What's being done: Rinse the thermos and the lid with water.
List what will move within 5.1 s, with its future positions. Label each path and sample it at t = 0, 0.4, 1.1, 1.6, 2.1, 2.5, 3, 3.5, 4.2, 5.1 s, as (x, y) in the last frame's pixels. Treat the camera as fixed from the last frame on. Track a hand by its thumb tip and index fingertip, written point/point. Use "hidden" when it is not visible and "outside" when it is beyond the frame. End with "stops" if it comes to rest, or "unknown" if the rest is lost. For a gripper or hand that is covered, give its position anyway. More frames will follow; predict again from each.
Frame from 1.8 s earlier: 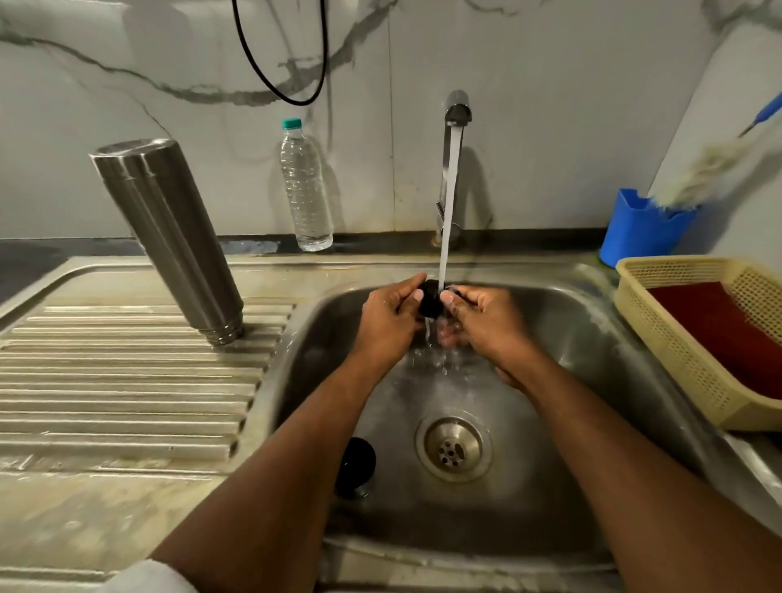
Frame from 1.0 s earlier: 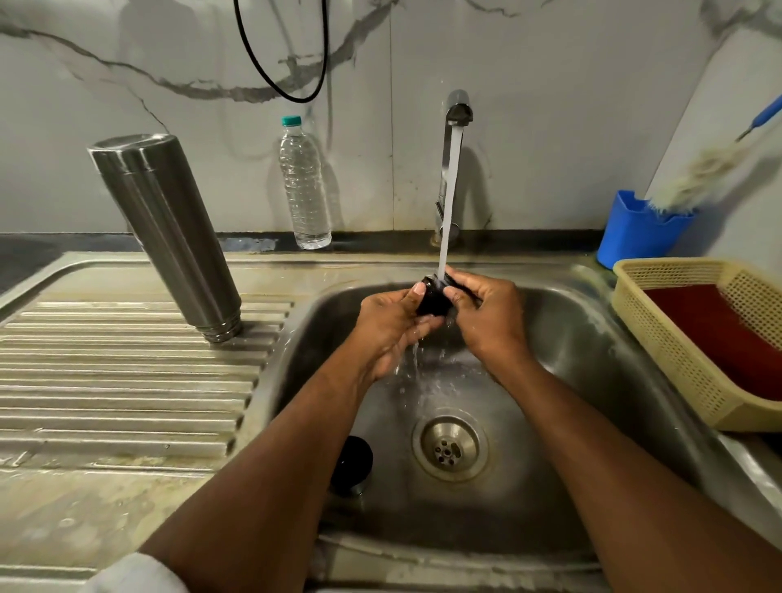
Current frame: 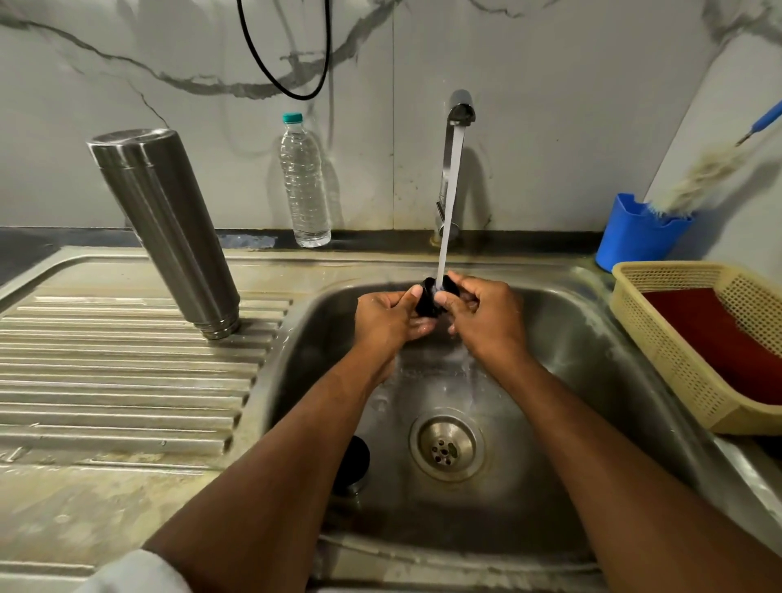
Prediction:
black thermos stopper: (434, 297) (438, 295) (442, 291) (430, 299) (432, 294) (420, 294) (348, 314) (186, 356) (189, 365) (189, 365)
steel cup-shaped thermos lid: (353, 465) (353, 465) (353, 465) (353, 465) (353, 465) (353, 465) (353, 465) (353, 465) (353, 465) (410, 323)
left hand: (416, 292)/(425, 299) (427, 294)/(433, 279) (426, 287)/(440, 289) (415, 285)/(419, 284) (438, 305)/(428, 280) (434, 306)/(408, 286) (368, 325)/(345, 306) (210, 362)/(188, 348) (344, 364)/(326, 300) (418, 335)/(389, 304)
right hand: (439, 295)/(450, 269) (450, 286)/(456, 281) (460, 278)/(451, 293) (439, 304)/(444, 283) (454, 298)/(454, 287) (440, 305)/(442, 301) (425, 329)/(428, 338) (413, 348)/(421, 356) (416, 353)/(425, 359) (448, 306)/(443, 323)

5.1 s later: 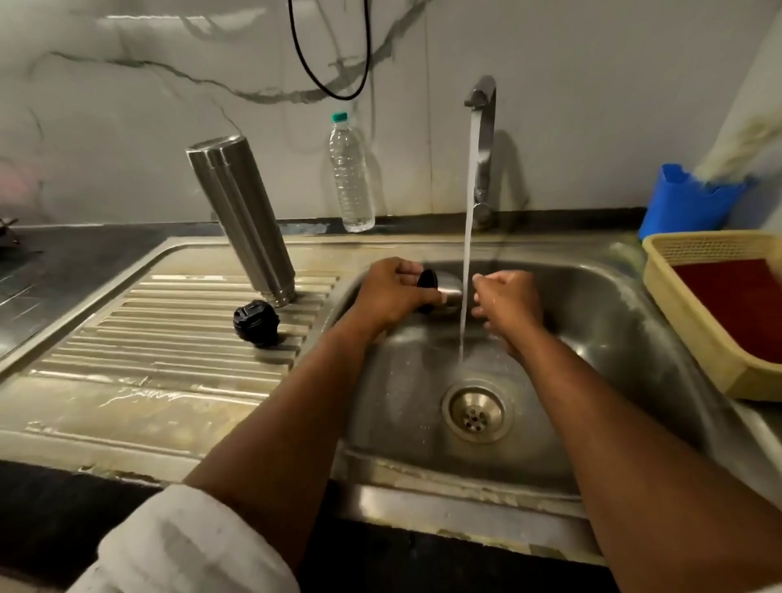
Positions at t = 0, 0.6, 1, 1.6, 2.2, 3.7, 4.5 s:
steel cup-shaped thermos lid: (440, 291) (462, 268) (458, 264) (465, 270) (455, 259) (471, 272) (468, 264)
left hand: (446, 301)/(422, 275) (452, 267)/(467, 260) (441, 253)/(449, 257) (444, 250)/(449, 258) (443, 252)/(447, 255) (461, 258)/(462, 258) (457, 251)/(462, 262)
right hand: (478, 277)/(472, 292) (466, 259)/(479, 229) (457, 276)/(472, 234) (466, 260)/(469, 240) (461, 263)/(468, 234) (474, 248)/(480, 251) (481, 240)/(485, 229)

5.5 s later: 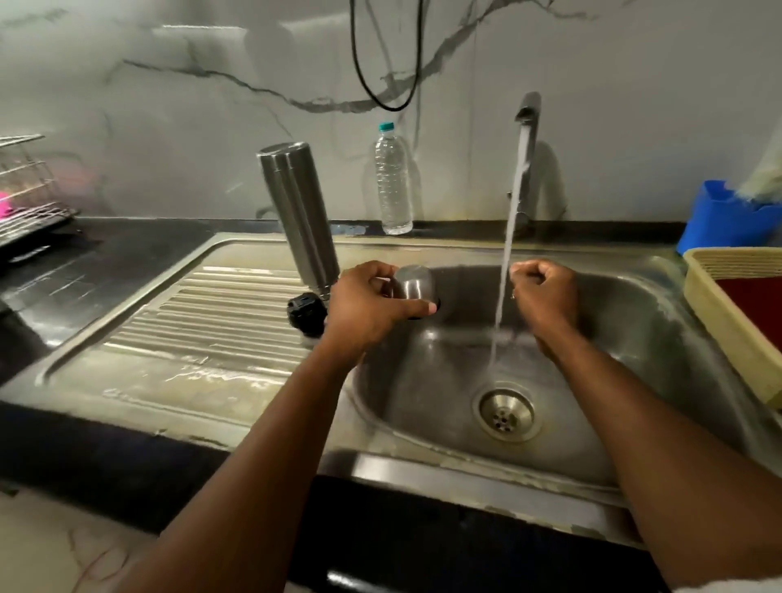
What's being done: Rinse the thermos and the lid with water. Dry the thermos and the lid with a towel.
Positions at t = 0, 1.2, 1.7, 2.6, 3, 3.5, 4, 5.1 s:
steel cup-shaped thermos lid: (414, 289) (308, 353) stops
left hand: (434, 313)/(401, 282) (420, 297)/(390, 265) (496, 221)/(492, 212) (520, 206)/(517, 195) (505, 278)/(498, 258) (483, 328)/(475, 295) (492, 324)/(476, 285) (501, 308)/(492, 274)
right hand: (515, 269)/(511, 270) (506, 289)/(507, 282) (504, 287)/(502, 286) (514, 288)/(509, 288) (519, 284)/(514, 279) (509, 316)/(510, 305) (499, 308)/(511, 310) (765, 304)/outside

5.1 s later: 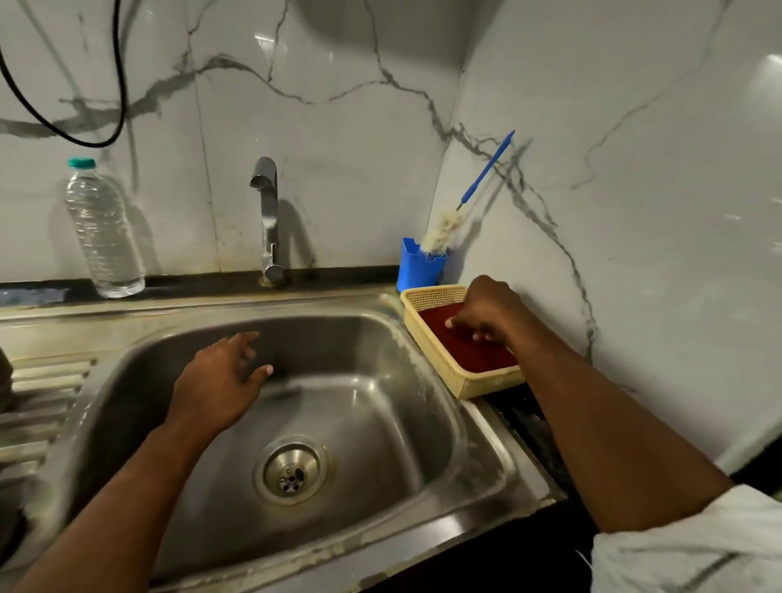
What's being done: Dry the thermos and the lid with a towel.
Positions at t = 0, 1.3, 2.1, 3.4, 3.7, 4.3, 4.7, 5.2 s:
stainless steel thermos: outside outside outside (190, 338) (234, 374) (203, 338) (248, 362) (225, 349)
red towel: (468, 341) (474, 286) (289, 341) (288, 326) (274, 275) (265, 380) (283, 282) (271, 401)
left hand: (268, 368)/(254, 333) (272, 366)/(254, 330) (218, 321)/(214, 314) (208, 317)/(178, 296) (249, 348)/(230, 326) (205, 319)/(198, 298) (258, 328)/(254, 314) (221, 326)/(208, 297)
right hand: (447, 327)/(466, 315) (467, 261)/(482, 245) (288, 318)/(293, 310) (276, 316)/(289, 306) (266, 292)/(265, 278) (247, 331)/(229, 364) (258, 285)/(253, 279) (262, 337)/(233, 367)

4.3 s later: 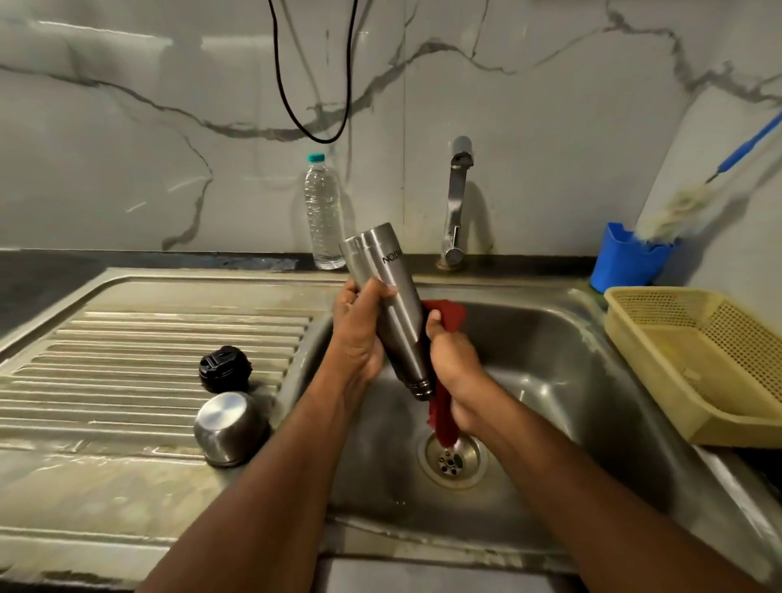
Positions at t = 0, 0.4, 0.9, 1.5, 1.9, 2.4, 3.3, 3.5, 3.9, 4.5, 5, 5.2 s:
stainless steel thermos: (393, 311) (427, 339) (409, 324) (418, 331) (428, 339) (395, 323) (435, 344) (440, 342) (420, 345) (396, 326) (440, 344) (397, 310)
red towel: (442, 361) (474, 262) (446, 382) (458, 281) (482, 304) (426, 395) (455, 355) (508, 280) (465, 324) (428, 402) (496, 274) (434, 299)
left hand: (397, 293)/(391, 274) (441, 308)/(436, 294) (409, 301)/(398, 273) (410, 292)/(420, 291) (429, 301)/(438, 296) (406, 272)/(398, 273) (436, 286)/(444, 299) (424, 287)/(451, 304) (451, 290)/(424, 299) (374, 271)/(384, 286) (444, 292)/(440, 287) (373, 273)/(398, 282)
right hand: (429, 310)/(409, 338) (450, 264)/(441, 259) (442, 317)/(412, 342) (436, 271)/(417, 285) (476, 278)/(438, 294) (430, 323)/(396, 345) (481, 292)/(441, 306) (490, 270)/(460, 283) (454, 299)/(417, 320) (440, 319)/(405, 344) (483, 264)/(450, 279) (415, 294)/(423, 296)

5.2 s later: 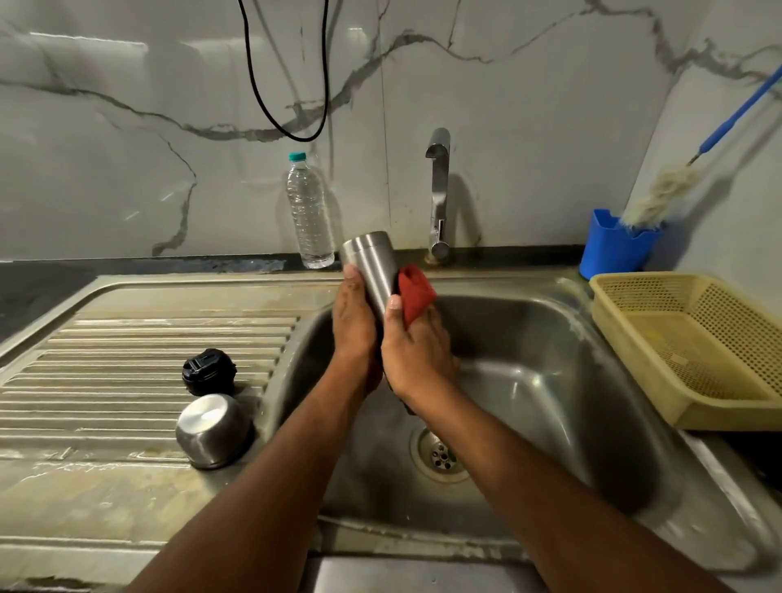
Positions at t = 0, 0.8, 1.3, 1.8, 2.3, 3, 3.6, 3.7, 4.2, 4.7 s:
stainless steel thermos: (381, 306) (392, 326) (412, 350) (409, 324) (422, 316) (405, 314) (365, 310) (374, 316) (389, 319) (406, 338)
red towel: (415, 293) (418, 396) (467, 266) (472, 280) (457, 254) (419, 272) (403, 360) (404, 369) (433, 305) (450, 269)
left hand: (354, 270)/(382, 278) (375, 260)/(383, 280) (435, 288)/(431, 284) (447, 329)/(419, 283) (453, 335)/(436, 275) (440, 322)/(418, 288) (361, 257)/(357, 260) (379, 263)/(364, 265) (387, 267)/(387, 269) (412, 273)/(407, 283)
right hand: (394, 289)/(407, 291) (427, 310)/(395, 335) (452, 253)/(445, 261) (489, 240)/(444, 261) (451, 251)/(435, 250) (413, 281)/(413, 233) (394, 300)/(365, 324) (403, 305)/(371, 332) (423, 274)/(388, 293) (444, 256)/(413, 265)

